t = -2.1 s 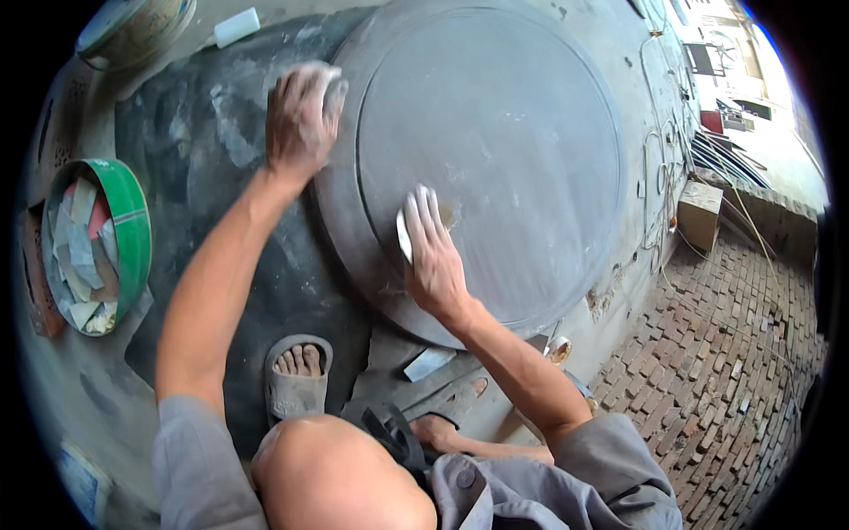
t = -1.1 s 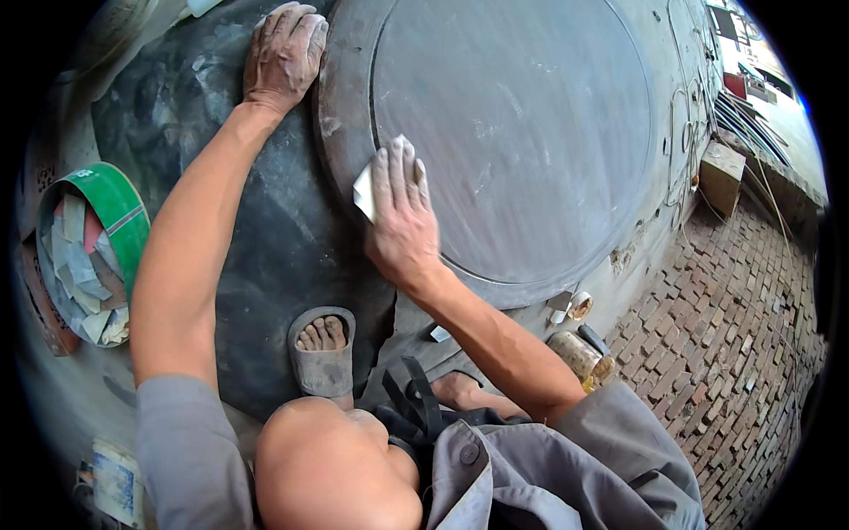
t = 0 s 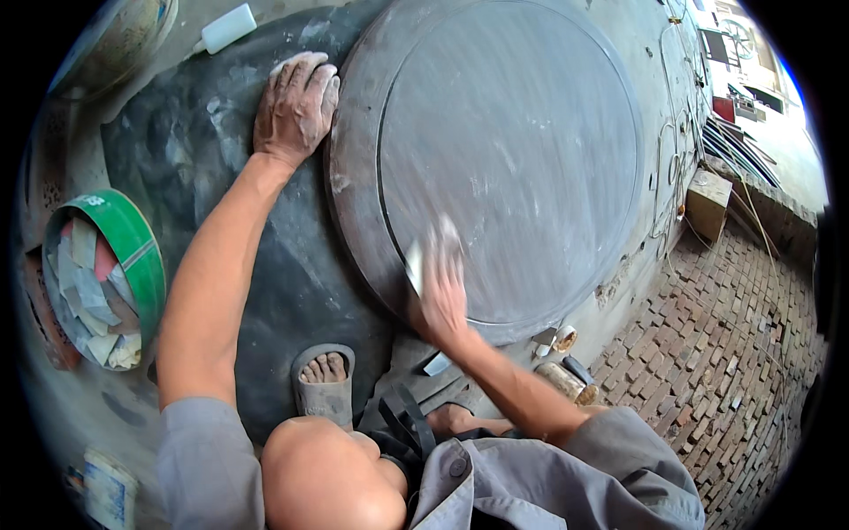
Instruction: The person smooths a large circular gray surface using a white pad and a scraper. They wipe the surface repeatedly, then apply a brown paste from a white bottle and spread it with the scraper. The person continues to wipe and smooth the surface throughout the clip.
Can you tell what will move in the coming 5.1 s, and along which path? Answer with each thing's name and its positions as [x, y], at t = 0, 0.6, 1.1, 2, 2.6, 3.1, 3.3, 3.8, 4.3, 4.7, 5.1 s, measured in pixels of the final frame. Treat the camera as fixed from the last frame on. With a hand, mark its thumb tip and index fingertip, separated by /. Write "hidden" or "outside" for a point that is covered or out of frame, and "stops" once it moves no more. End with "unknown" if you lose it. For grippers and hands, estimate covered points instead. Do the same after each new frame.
white folded sanding pad: [419, 261] [396, 118] [419, 136] [459, 86] [549, 208] [557, 191] [560, 184] [567, 168] [590, 232] [560, 371] [542, 376]
left hand: [333, 77]/[333, 61] [338, 80]/[338, 65] [334, 82]/[334, 67] [331, 82]/[329, 68] [331, 83]/[327, 70] [309, 115]/[311, 81] [236, 165]/[235, 123] [250, 178]/[253, 122] [235, 148]/[244, 111] [227, 60]/[230, 39] [240, 3]/outside
right hand: [417, 280]/[431, 233] [398, 169]/[418, 109] [422, 163]/[434, 111] [455, 112]/[470, 69] [533, 225]/[554, 196] [484, 32]/[498, 10] [446, 33]/[458, 9] [551, 180]/[575, 157] [572, 250]/[599, 226] [542, 393]/[572, 366] [516, 396]/[549, 373]

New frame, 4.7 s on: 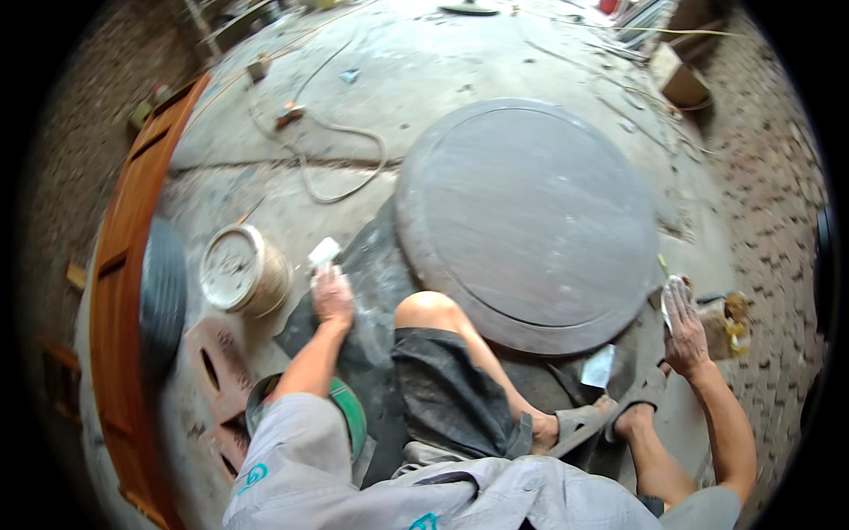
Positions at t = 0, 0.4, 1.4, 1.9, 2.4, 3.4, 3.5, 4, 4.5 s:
white folded sanding pad: [670, 299] [662, 316] [649, 171] [612, 142] [575, 120] [576, 121] [592, 128] [579, 127] [535, 120]
left hand: [344, 279]/[336, 268] [325, 246]/[312, 230] [331, 246]/[323, 232] [318, 251]/[309, 236] [319, 249]/[310, 233] [329, 248]/[318, 233] [328, 249]/[313, 235] [335, 248]/[323, 232] [328, 248]/[315, 231]
right hand: [676, 328]/[672, 287] [661, 348]/[662, 308] [640, 177]/[648, 165] [598, 141]/[598, 142] [565, 131]/[565, 131] [571, 128]/[570, 124] [571, 133]/[572, 132] [558, 139]/[559, 137] [529, 129]/[536, 122]

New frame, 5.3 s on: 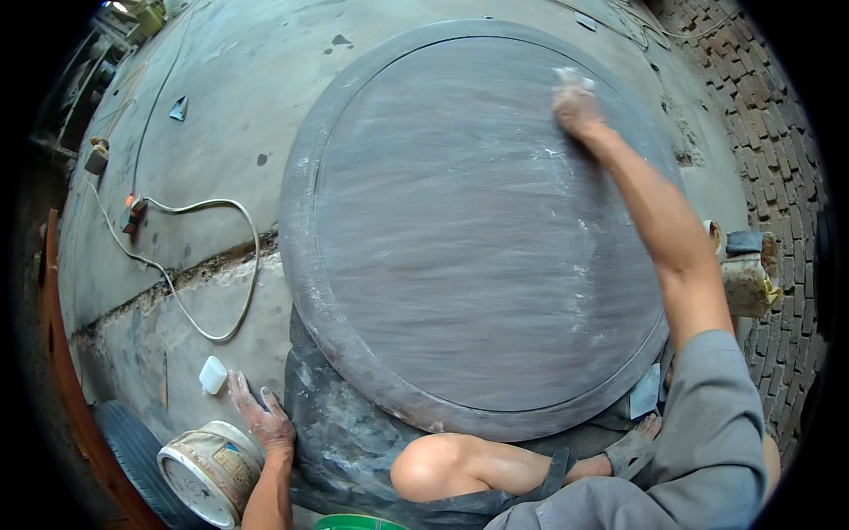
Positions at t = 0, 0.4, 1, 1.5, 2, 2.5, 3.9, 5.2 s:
white folded sanding pad: [572, 78] [448, 77] [579, 94] [584, 83] [568, 79] [550, 75] [505, 103] [516, 121]
left hand: [263, 391]/[239, 375] [253, 407]/[228, 391] [259, 392]/[235, 376] [251, 395]/[225, 379] [242, 396]/[218, 381] [248, 391]/[222, 376] [248, 389]/[222, 373] [253, 386]/[228, 371]
right hand: [559, 77]/[552, 67] [447, 101]/[446, 105] [559, 102]/[557, 87] [544, 98]/[545, 101] [541, 120]/[539, 113] [514, 105]/[516, 95] [514, 120]/[516, 104] [529, 140]/[525, 117]

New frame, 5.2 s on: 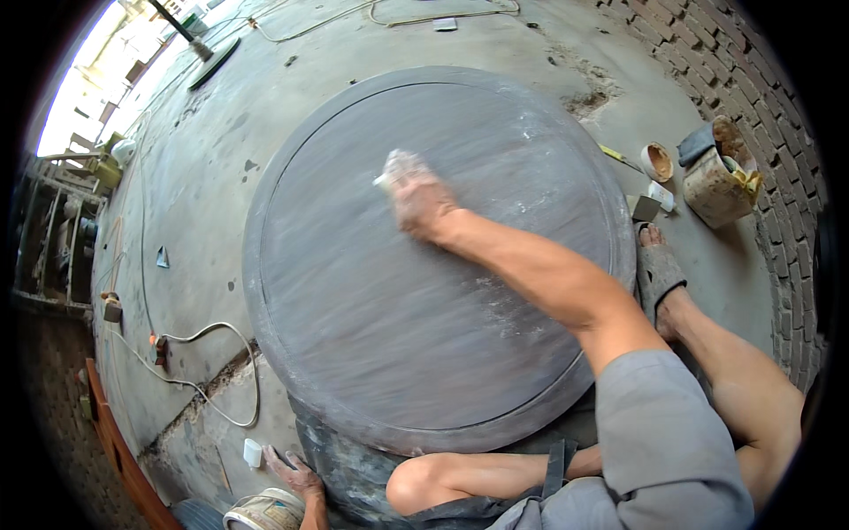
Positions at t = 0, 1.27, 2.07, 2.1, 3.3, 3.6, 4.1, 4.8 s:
white folded sanding pad: [391, 170] [381, 180] [490, 156] [452, 183] [561, 373] [577, 354] [527, 419] [526, 426]
right hand: [407, 181]/[400, 160] [404, 196]/[392, 175] [491, 189]/[492, 159] [465, 214]/[461, 181] [566, 392]/[579, 352] [577, 378]/[587, 341] [560, 417]/[529, 405] [549, 422]/[515, 417]

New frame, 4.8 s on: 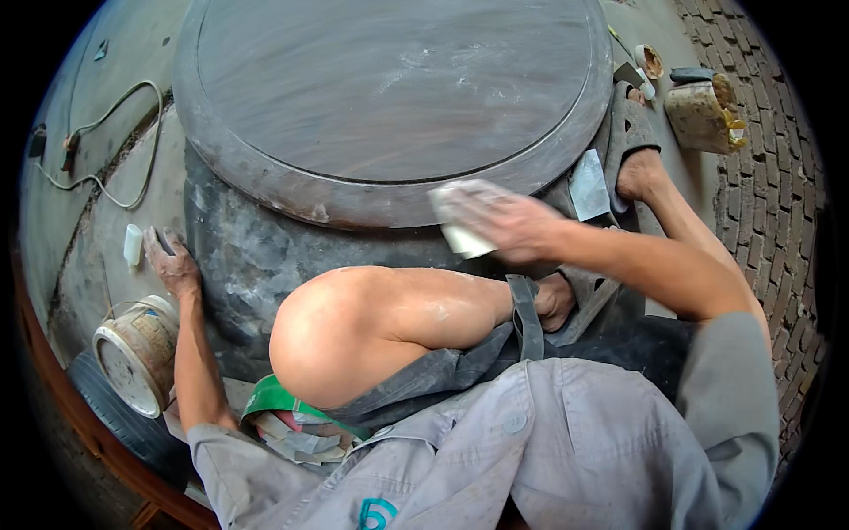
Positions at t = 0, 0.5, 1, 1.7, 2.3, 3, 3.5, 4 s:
white folded sanding pad: [460, 223] [387, 230] [339, 229] [332, 236] [284, 212] [213, 134] [202, 120] [193, 53]
right hand: [487, 228]/[450, 205] [433, 238]/[395, 209] [385, 238]/[341, 210] [359, 239]/[319, 214] [320, 215]/[275, 195] [244, 139]/[205, 129] [236, 129]/[199, 127] [210, 73]/[195, 66]

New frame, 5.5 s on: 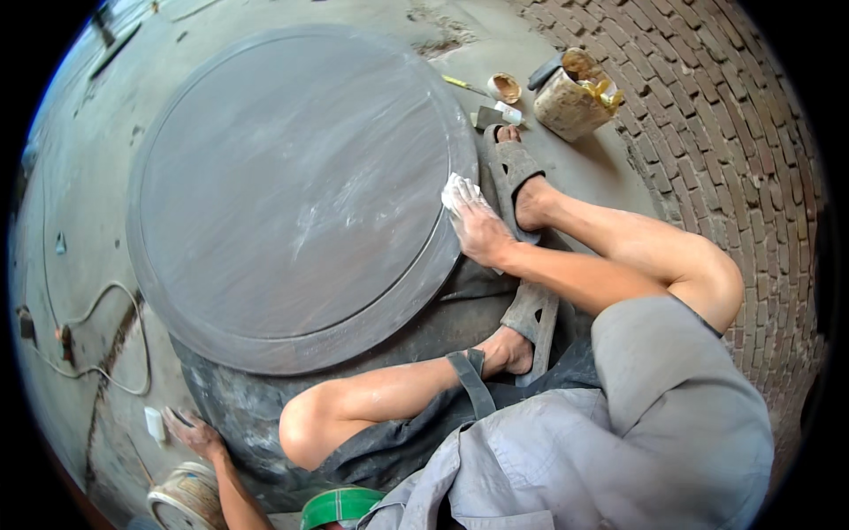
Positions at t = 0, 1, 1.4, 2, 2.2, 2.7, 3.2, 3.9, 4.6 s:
white folded sanding pad: [456, 192] [419, 61] [469, 152] [526, 127] [535, 136] [533, 146] stops
pale blue sandpaper piece: [497, 247] [497, 247] [497, 247] [497, 247] [497, 247] [496, 230] [487, 218] [483, 184] [469, 171]
right hand: [460, 227]/[459, 193] [408, 73]/[424, 56] [461, 160]/[467, 156] [539, 125]/[543, 124] [537, 124]/[549, 114] [495, 221]/[500, 219] [495, 208]/[484, 206] [481, 191]/[481, 180] [456, 208]/[456, 173]

